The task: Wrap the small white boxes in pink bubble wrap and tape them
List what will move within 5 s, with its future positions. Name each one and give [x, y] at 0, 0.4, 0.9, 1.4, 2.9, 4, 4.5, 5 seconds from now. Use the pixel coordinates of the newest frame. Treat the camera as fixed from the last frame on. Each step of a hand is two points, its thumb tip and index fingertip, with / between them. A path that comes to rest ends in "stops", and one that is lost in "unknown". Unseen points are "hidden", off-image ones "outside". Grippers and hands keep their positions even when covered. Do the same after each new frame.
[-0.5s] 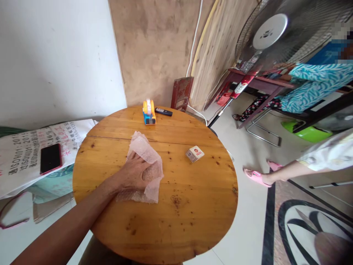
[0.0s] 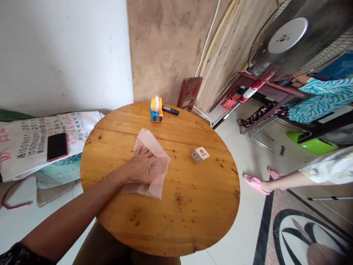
small white box: [200, 155] [200, 155] [200, 155] [198, 153] [156, 158] stops
pink bubble wrap sheet: [151, 164] [152, 154] [157, 164] [156, 163] [154, 165] [156, 163] [154, 164] [152, 165]
left hand: [158, 180]/[163, 160] [158, 172]/[162, 162] [158, 178]/[160, 155] [159, 181]/[163, 159] [141, 166]/[152, 147] [145, 165]/[156, 148] [145, 165]/[157, 150] [145, 165]/[155, 156]

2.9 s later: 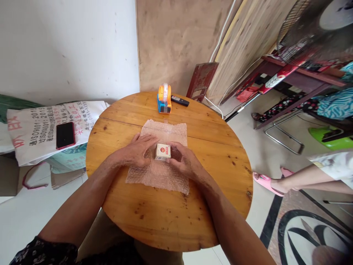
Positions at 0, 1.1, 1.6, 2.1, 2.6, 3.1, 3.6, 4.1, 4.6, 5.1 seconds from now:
pink bubble wrap sheet: [161, 159] [163, 157] [161, 158] [158, 159] [158, 147] [164, 141] [168, 145] [167, 140] [163, 144] [164, 144]
left hand: [147, 159]/[159, 140] [152, 159]/[164, 141] [152, 159]/[164, 143] [151, 158]/[163, 150] [160, 173]/[163, 148] [160, 146]/[156, 148] [162, 152]/[157, 153] [162, 152]/[160, 148] [145, 151]/[144, 147] [147, 157]/[138, 154]

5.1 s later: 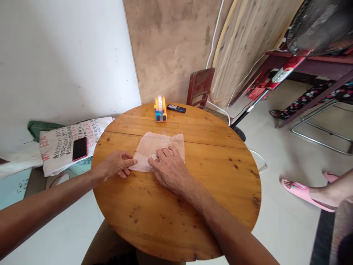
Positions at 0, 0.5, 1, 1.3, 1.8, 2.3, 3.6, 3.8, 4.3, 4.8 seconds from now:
pink bubble wrap sheet: [157, 150] [167, 146] [169, 154] [169, 155] [167, 155] [162, 150] [162, 150] [162, 151] [163, 155] [163, 154]
left hand: [141, 162]/[134, 161] [157, 160]/[153, 160] [155, 164]/[154, 169] [155, 165]/[158, 163] [155, 165]/[157, 165] [158, 166]/[161, 164] [158, 162]/[159, 163] [159, 163]/[159, 162] [159, 162]/[163, 157] [159, 161]/[166, 159]
right hand: [155, 167]/[153, 163] [156, 167]/[152, 150] [182, 154]/[179, 147] [184, 165]/[189, 162] [176, 164]/[183, 171] [163, 158]/[165, 162] [171, 150]/[170, 152] [166, 148]/[165, 149] [163, 151]/[160, 153] [170, 145]/[173, 138]

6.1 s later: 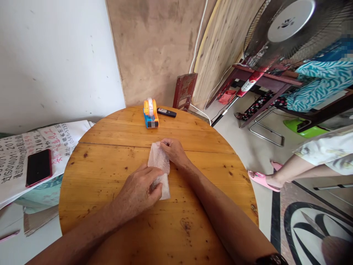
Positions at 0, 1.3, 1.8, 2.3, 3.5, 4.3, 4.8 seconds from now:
pink bubble wrap sheet: [160, 168] [160, 168] [159, 175] [155, 190] [157, 178] [157, 175] [155, 175]
left hand: [157, 182]/[164, 176] [156, 181]/[163, 175] [153, 180]/[150, 176] [153, 184]/[154, 183] [155, 171]/[153, 177] [156, 178]/[155, 165] [157, 181]/[155, 162]
right hand: [159, 144]/[162, 150] [155, 141]/[162, 147] [160, 159]/[163, 168] [159, 199]/[153, 198] [160, 193]/[159, 152] [160, 179]/[161, 168] [156, 182]/[154, 172]

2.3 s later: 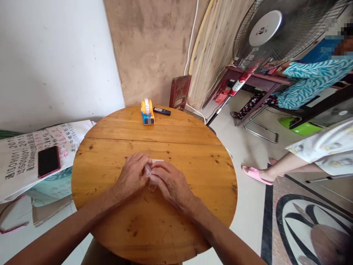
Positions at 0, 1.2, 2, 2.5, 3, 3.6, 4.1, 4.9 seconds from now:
pink bubble wrap sheet: [151, 171] [153, 163] [153, 161] [151, 161] [152, 161] [152, 162] [150, 164] [148, 165]
left hand: [149, 167]/[151, 167] [151, 157]/[150, 163] [152, 163]/[151, 153] [153, 164]/[151, 150] [153, 163]/[151, 143] [152, 161]/[149, 143] [152, 160]/[151, 147] [150, 158]/[154, 157]
right hand: [153, 175]/[149, 176] [154, 171]/[155, 143] [155, 163]/[157, 156] [152, 166]/[150, 159] [155, 163]/[157, 142] [156, 161]/[154, 150] [156, 154]/[150, 156] [154, 162]/[150, 165]

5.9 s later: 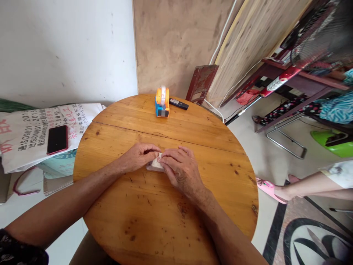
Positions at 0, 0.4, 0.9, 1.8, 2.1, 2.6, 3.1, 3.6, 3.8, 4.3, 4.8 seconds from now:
left hand: [159, 154]/[163, 156] [159, 154]/[163, 154] [160, 154]/[160, 155] [160, 154]/[161, 157] [159, 154]/[160, 155] [162, 156]/[163, 156] [154, 145]/[153, 140] [159, 155]/[161, 147] [158, 153]/[161, 144] [152, 145]/[153, 142] [155, 152]/[158, 144]
right hand: [164, 161]/[160, 164] [163, 161]/[159, 162] [164, 159]/[159, 161] [163, 158]/[156, 152] [168, 163]/[168, 146] [163, 169]/[160, 149] [170, 170]/[171, 145] [164, 168]/[162, 145] [163, 170]/[162, 145] [166, 164]/[164, 160] [166, 157]/[162, 159]

